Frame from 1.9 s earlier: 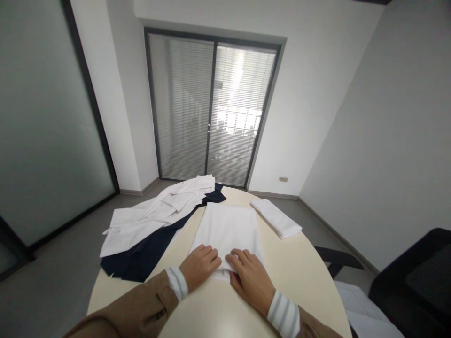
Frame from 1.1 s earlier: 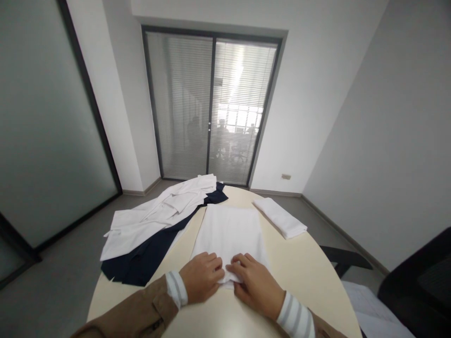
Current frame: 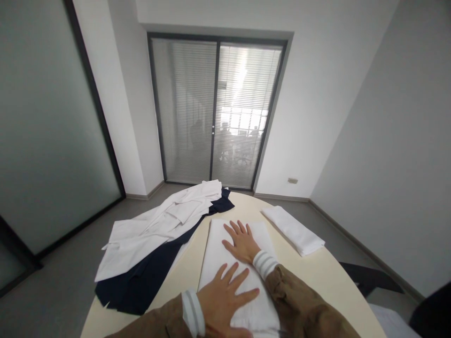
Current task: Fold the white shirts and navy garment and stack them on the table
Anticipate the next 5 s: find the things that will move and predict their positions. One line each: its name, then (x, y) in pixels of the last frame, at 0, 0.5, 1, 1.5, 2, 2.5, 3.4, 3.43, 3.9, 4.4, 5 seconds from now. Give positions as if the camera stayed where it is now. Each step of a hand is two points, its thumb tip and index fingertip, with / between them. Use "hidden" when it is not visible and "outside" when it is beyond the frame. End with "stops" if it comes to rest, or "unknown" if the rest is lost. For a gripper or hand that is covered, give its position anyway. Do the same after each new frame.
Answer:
folded white shirt: (237, 266) (233, 287) (242, 283) (245, 285) (245, 284) (245, 278) (246, 263) (246, 262) (243, 262) (247, 262) (245, 264)
left hand: outside/(260, 293) (224, 241)/(225, 229) (206, 233)/(213, 226) (214, 232)/(216, 231) (215, 231)/(212, 229) (219, 228)/(215, 222) (218, 247)/(219, 228) (217, 248)/(219, 228) (220, 240)/(216, 229) (218, 236)/(216, 229) (213, 238)/(202, 239)
right hand: (224, 242)/(225, 225) (225, 250)/(227, 233) (271, 236)/(264, 227) (270, 241)/(267, 238) (271, 240)/(272, 240) (270, 232)/(266, 226) (268, 243)/(263, 227) (268, 244)/(263, 227) (269, 256)/(262, 236) (271, 247)/(268, 241) (270, 246)/(265, 238)

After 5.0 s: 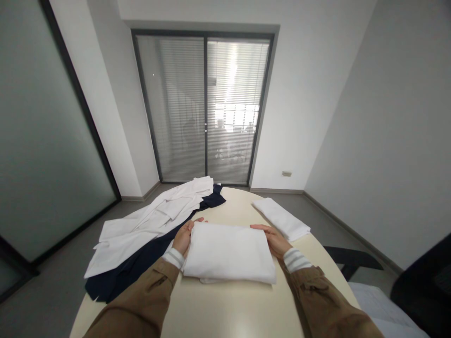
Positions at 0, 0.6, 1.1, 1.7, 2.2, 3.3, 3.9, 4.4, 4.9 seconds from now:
folded white shirt: (230, 252) (234, 253) (221, 254) (221, 254) (221, 253) (225, 240) (252, 212) (283, 214) (284, 214)
left hand: (200, 229)/(189, 231) (221, 252)/(223, 233) (218, 250)/(218, 234) (209, 240)/(201, 227) (208, 234)/(204, 229) (199, 222)/(201, 216) (206, 232)/(206, 224) (211, 245)/(212, 231) (211, 246)/(212, 232)
right hand: (255, 233)/(251, 227) (252, 233)/(248, 226) (221, 243)/(219, 230) (230, 238)/(235, 228) (236, 235)/(240, 227) (250, 237)/(246, 227) (271, 218)/(272, 211) (294, 217)/(298, 214) unknown

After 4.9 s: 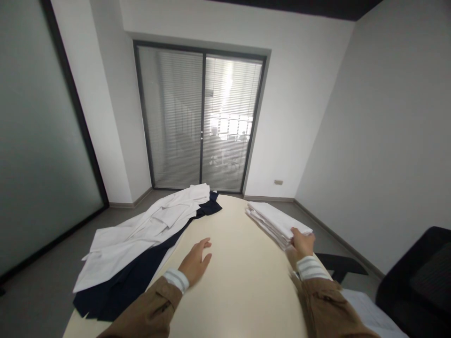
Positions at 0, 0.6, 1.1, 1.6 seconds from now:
left hand: (209, 255)/(210, 240) (209, 255)/(213, 244) (183, 236)/(185, 226) (179, 231)/(182, 217)

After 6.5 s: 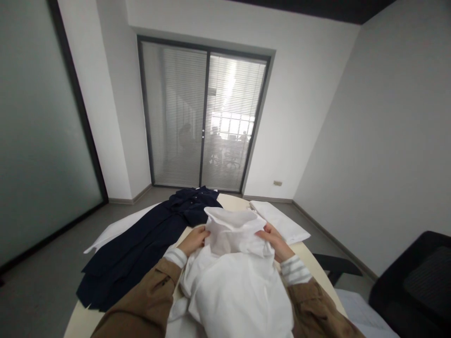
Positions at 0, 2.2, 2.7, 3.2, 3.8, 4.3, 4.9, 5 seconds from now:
loose white collared shirt: (236, 282) (227, 272) (228, 272) (221, 281) (215, 282) (220, 276) (214, 274) (215, 273)
right hand: (255, 233)/(252, 225) (263, 227)/(258, 232) (277, 217)/(275, 215) (241, 244)/(241, 234) (235, 330)/(221, 263) outside (248, 252)/(248, 244) (249, 255)/(250, 244)

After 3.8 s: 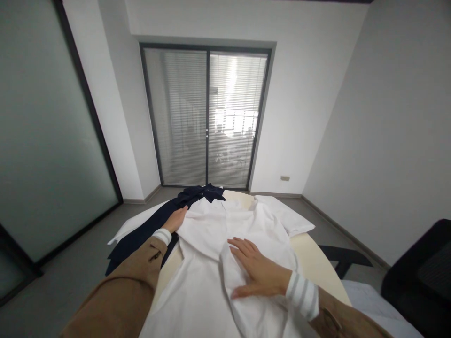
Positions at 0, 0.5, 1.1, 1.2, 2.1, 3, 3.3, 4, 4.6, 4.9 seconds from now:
loose white collared shirt: (222, 268) (225, 261) (222, 262) (222, 262) (225, 252) (222, 245) stops
right hand: (239, 304)/(226, 250) (205, 336)/(196, 326) (252, 241)/(252, 234) (253, 244)/(254, 235) unknown

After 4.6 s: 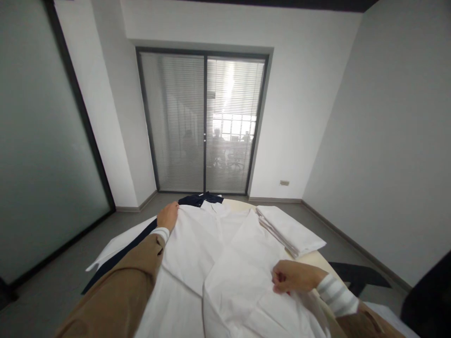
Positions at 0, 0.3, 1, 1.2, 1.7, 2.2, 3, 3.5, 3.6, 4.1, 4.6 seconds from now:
loose white collared shirt: (223, 270) (223, 270) (225, 280) (226, 283) (223, 285) (219, 281) (213, 273) (213, 273) (213, 273) (210, 270) (208, 267)
left hand: (179, 208)/(180, 209) (182, 210)/(178, 207) (176, 227)/(176, 221) (192, 233)/(187, 229) (217, 327)/(216, 280) (187, 307)/(196, 284) (246, 275)/(239, 257) stops
right hand: (278, 291)/(281, 291) (277, 291)/(279, 289) outside outside/(319, 324) (275, 293)/(266, 286) (253, 260)/(253, 247) (245, 270)/(249, 254) (262, 232)/(262, 228) (260, 230)/(261, 228) (260, 227)/(263, 224) (259, 216)/(259, 215)

